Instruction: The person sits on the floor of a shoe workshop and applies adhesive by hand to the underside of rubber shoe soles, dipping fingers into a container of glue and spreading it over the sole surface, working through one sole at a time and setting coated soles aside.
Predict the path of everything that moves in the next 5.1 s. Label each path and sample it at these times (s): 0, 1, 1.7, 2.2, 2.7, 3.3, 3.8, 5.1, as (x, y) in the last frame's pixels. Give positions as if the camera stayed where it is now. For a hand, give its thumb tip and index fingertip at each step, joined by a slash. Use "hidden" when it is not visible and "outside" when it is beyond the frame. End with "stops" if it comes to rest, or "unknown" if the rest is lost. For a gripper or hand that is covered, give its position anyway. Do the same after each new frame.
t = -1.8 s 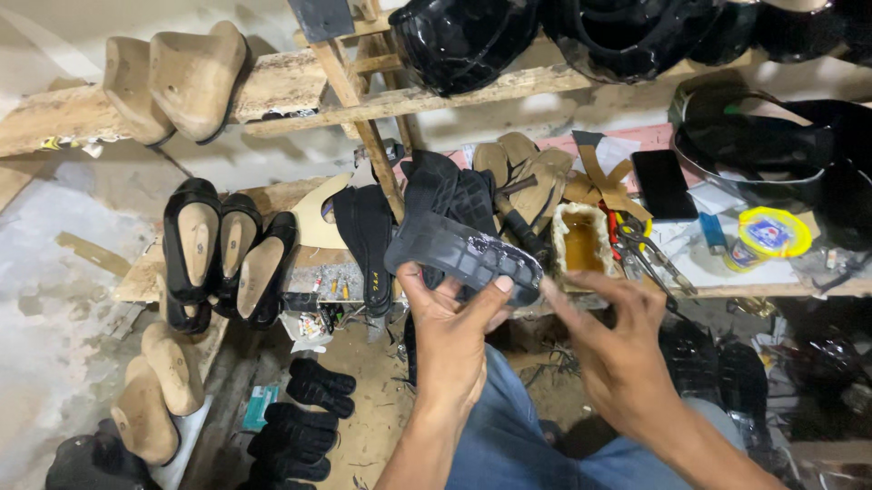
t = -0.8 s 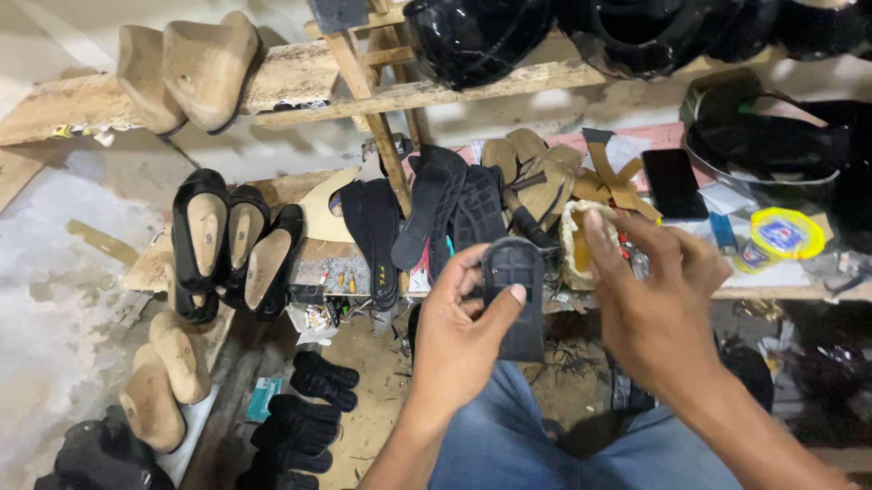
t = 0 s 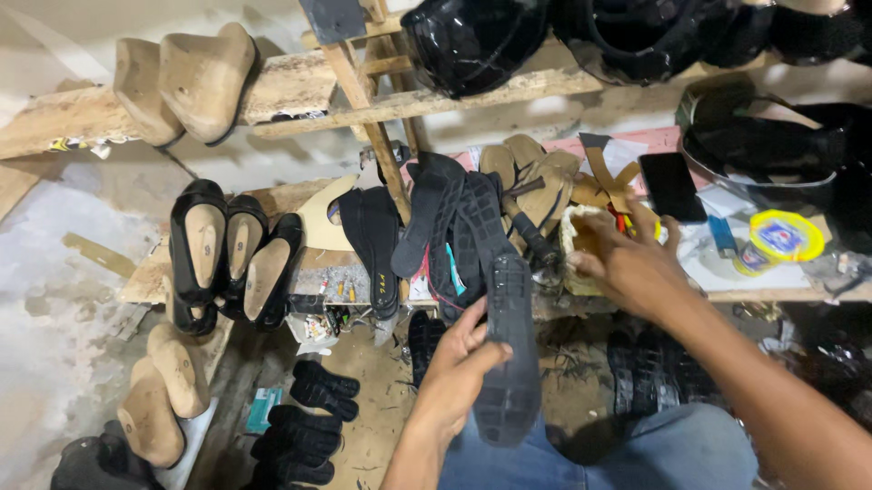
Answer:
black rubber shoe sole: (508, 348) (497, 329) (510, 321) (500, 319) (500, 317) (441, 291) (477, 278) (507, 337)
left hand: (507, 353)/(503, 295) (490, 322)/(490, 288) (518, 347)/(507, 283) (493, 311)/(492, 276) (512, 332)/(497, 280) (475, 301)/(393, 282) (475, 285)/(438, 236) (508, 345)/(494, 282)
right hand: (573, 261)/(578, 224) (593, 341)/(530, 333) (587, 332)/(534, 300) (570, 331)/(538, 337) (583, 322)/(526, 300) (551, 370)/(519, 348) (589, 280)/(605, 250) (587, 328)/(543, 322)

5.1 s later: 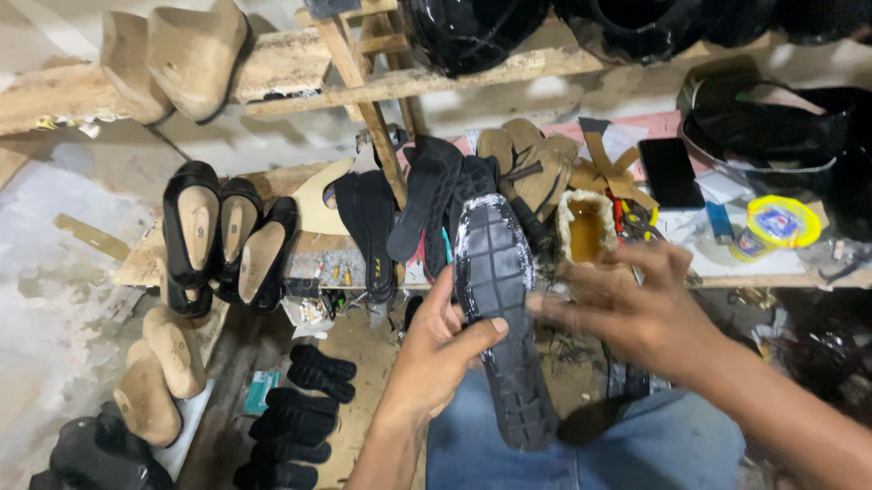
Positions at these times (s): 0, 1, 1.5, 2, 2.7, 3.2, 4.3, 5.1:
black rubber shoe sole: (501, 320) (504, 326) (527, 344) (528, 331) (474, 315) (478, 329) (446, 305) (324, 434)
left hand: (502, 328)/(490, 266) (500, 336)/(474, 259) (515, 362)/(506, 262) (448, 271)/(510, 261) (413, 287)/(474, 260) (412, 276)/(479, 268) (363, 285)/(440, 243) (286, 424)/(315, 440)
right hand: (581, 312)/(537, 305) (580, 263)/(556, 261) (584, 272)/(517, 256) (597, 307)/(506, 318) (549, 352)/(480, 278) (570, 342)/(479, 333) (538, 383)/(460, 396) (570, 353)/(545, 304)

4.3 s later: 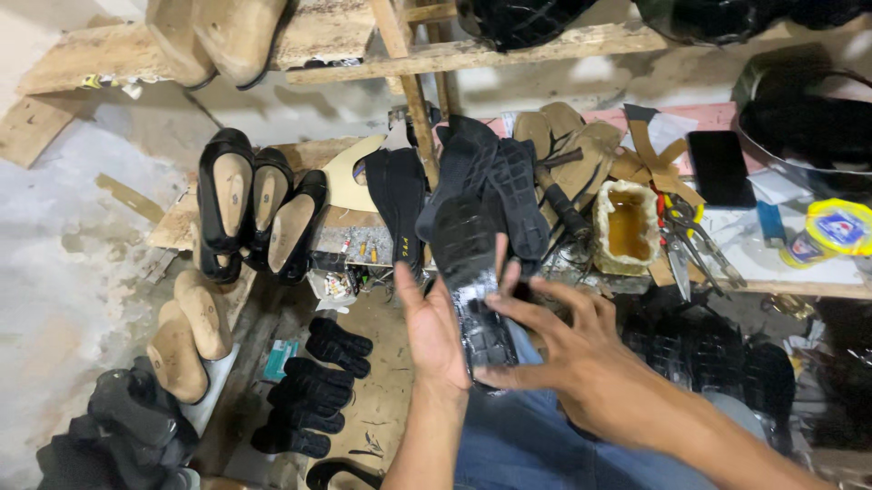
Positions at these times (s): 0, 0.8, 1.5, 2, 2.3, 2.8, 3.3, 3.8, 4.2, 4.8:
black rubber shoe sole: (476, 290) (341, 406) (344, 371) stops
black rubber shoe sole: (454, 170) (454, 170) (454, 170) (459, 176) (520, 227) (512, 259) (508, 270) (527, 278) (540, 301) (529, 261)
left hand: (392, 263)/(473, 227) (304, 393)/(331, 410) (416, 282)/(406, 268) (437, 211)/(429, 200) (560, 316)/(555, 301) (508, 285)/(510, 261) (509, 294)/(506, 253) (523, 289)/(508, 252) (525, 295)/(538, 261) (519, 278)/(515, 238)
right hand: (563, 376)/(483, 382) (595, 349)/(573, 297) (584, 367)/(562, 323) (585, 373)/(565, 320) (581, 269)/(612, 231) (593, 261)/(597, 221) (632, 233)/(640, 233) (602, 315)/(576, 264) (607, 304)/(566, 269) (592, 307)/(589, 306)

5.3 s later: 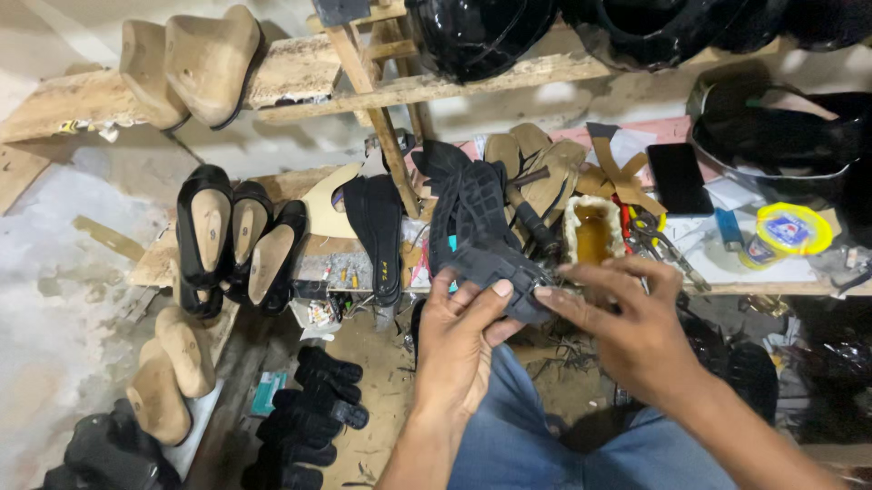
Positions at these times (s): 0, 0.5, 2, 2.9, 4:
black rubber shoe sole: (501, 279) (471, 262) (497, 344) (517, 355) (521, 340)
left hand: (502, 288)/(468, 259) (498, 278)/(446, 255) (503, 353)/(490, 303) (522, 373)/(511, 292) (519, 358)/(518, 293)
right hand: (599, 313)/(543, 297) (572, 357)/(522, 323) (575, 249)/(588, 231) (605, 336)/(514, 314) (576, 309)/(537, 275)

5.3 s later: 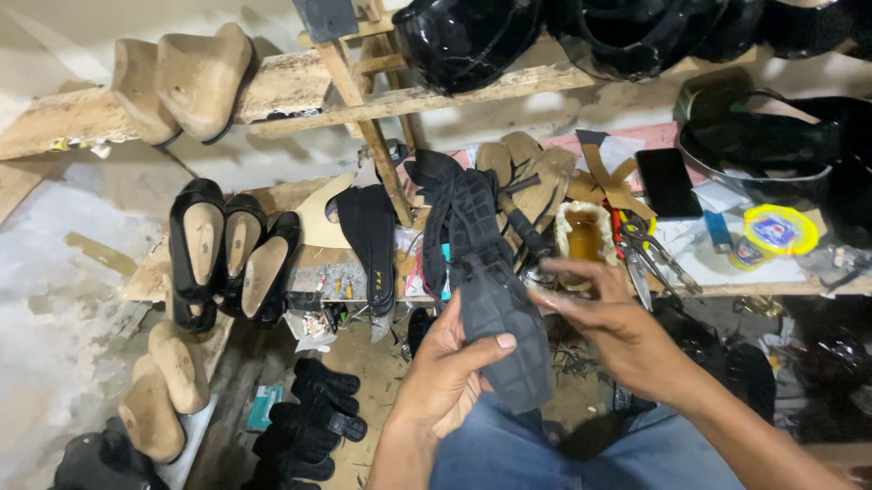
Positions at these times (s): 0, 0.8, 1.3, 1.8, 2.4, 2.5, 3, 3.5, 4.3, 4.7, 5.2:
black rubber shoe sole: (497, 316) (467, 294) (441, 272) (499, 306) (519, 280) (519, 288) (508, 324) (524, 331) (499, 342) (519, 348) (523, 342)
left hand: (510, 347)/(496, 280) (486, 310)/(446, 258) (481, 301)/(409, 251) (502, 269)/(498, 239) (517, 290)/(514, 260) (521, 318)/(500, 262) (505, 320)/(484, 260) (524, 346)/(503, 265) (498, 349)/(470, 293) (514, 357)/(492, 275) (468, 285)/(515, 278)
right hand: (572, 327)/(537, 305) (578, 353)/(528, 348) (575, 351)/(528, 318) (583, 270)/(573, 247) (546, 308)/(570, 224) (562, 306)/(571, 238) (577, 353)/(538, 341) (598, 287)/(540, 245) (580, 246)/(596, 233) (606, 330)/(522, 309) (599, 346)/(510, 333)

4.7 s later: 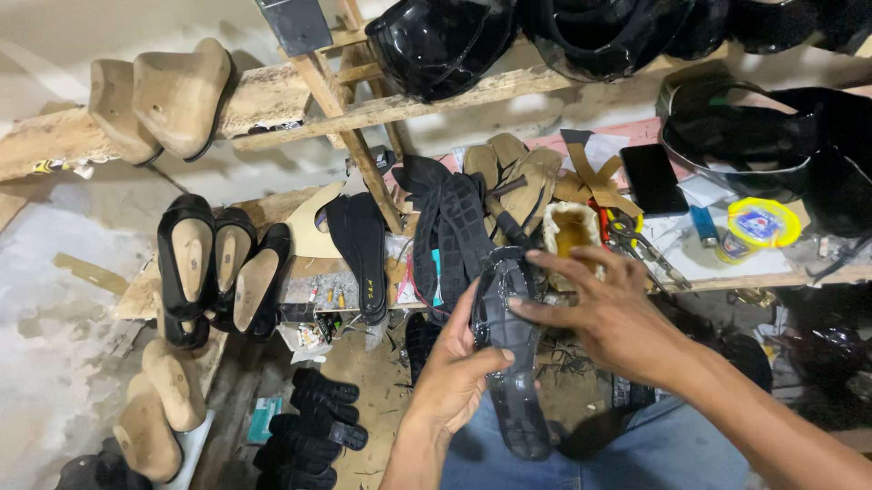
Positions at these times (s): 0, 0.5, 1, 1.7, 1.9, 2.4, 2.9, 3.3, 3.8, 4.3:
black rubber shoe sole: (511, 351) (514, 346) (466, 326) (489, 331) (483, 334) (478, 332) (393, 340) (369, 457) (396, 379) (401, 371)
left hand: (506, 361)/(482, 280) (457, 291)/(504, 282) (408, 301)/(453, 272) (413, 303)/(467, 260) (405, 298)/(458, 254) (398, 300)/(450, 256) (340, 347)/(378, 314) (325, 445)/(351, 427) (369, 346)/(390, 352) (411, 305)/(401, 295)
right hand: (597, 329)/(513, 312) (591, 346)/(501, 337) (525, 365)/(507, 282) (564, 336)/(476, 334) (533, 378)/(470, 389) (558, 387)/(465, 400) (557, 326)/(516, 292) (583, 347)/(557, 297) (596, 384)/(578, 326) (573, 394)/(550, 338)

